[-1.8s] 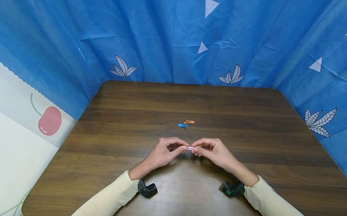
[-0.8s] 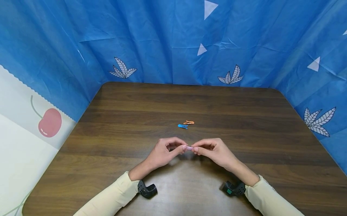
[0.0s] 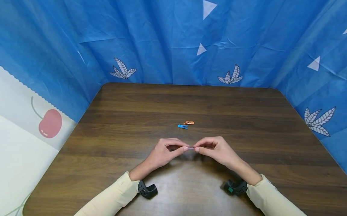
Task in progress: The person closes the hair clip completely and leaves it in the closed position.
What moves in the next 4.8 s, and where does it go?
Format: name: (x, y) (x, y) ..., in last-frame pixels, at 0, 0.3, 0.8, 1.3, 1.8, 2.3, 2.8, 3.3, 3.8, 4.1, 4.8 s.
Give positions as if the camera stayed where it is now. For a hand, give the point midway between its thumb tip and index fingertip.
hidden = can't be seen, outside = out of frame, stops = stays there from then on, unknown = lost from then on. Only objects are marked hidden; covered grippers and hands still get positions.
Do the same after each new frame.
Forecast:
light pink hair clip: (191, 148) (191, 146) (198, 142) (204, 137) (208, 135) stops
left hand: (189, 149) (190, 148) (194, 144) (201, 139) (206, 137) (207, 138) (206, 138) (204, 137) (202, 137) (199, 133) (183, 125)
right hand: (195, 150) (197, 148) (204, 143) (210, 138) (214, 137) (215, 138) (215, 138) (214, 138) (213, 136) (210, 135) (199, 128)

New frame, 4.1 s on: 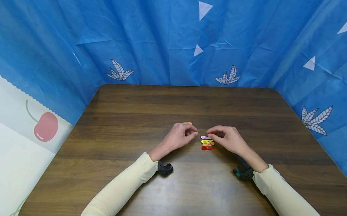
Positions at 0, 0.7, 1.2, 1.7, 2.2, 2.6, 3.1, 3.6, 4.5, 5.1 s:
blue hair clip: (179, 127) (179, 127) (179, 127) (179, 128) (182, 128) (185, 130) (184, 137) (185, 142) (181, 145) (180, 146)
left hand: (197, 134) (181, 126) (178, 127) (178, 129) (181, 130) (183, 133) (182, 140) (182, 144) (181, 146) (181, 149)
right hand: (208, 136) (197, 129) (187, 127) (183, 129) (186, 128) (190, 130) (189, 139) (190, 143) (185, 147) (186, 148)

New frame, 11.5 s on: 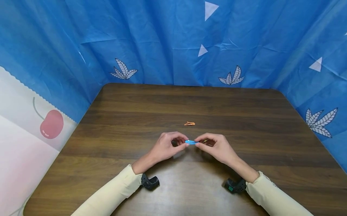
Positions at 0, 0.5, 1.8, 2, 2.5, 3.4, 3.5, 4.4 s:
blue hair clip: (191, 142) (193, 138) (205, 131) (205, 132) (206, 133) stops
left hand: (188, 145) (190, 140) (203, 133) stops
right hand: (195, 145) (197, 140) (210, 133) stops

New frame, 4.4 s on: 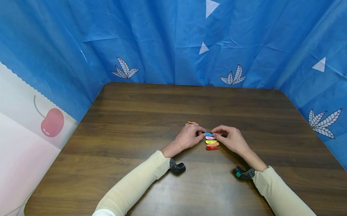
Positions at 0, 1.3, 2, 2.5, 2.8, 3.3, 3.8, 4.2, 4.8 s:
left hand: (206, 134) (192, 125) (186, 122) stops
right hand: (213, 135) (203, 127) (194, 124) (193, 125) (191, 126) stops

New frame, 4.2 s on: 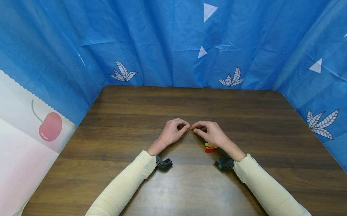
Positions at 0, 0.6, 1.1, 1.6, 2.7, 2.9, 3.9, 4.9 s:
orange hair clip: (191, 128) (192, 129) (192, 129) (193, 129) (191, 140) (191, 143) (188, 151) (188, 152)
left hand: (189, 127) (190, 127) (191, 129) (191, 130) (189, 142) (189, 145) (186, 153) (185, 155)
right hand: (192, 129) (193, 130) (193, 130) (193, 130) (192, 142) (192, 144) (189, 152) (189, 154)

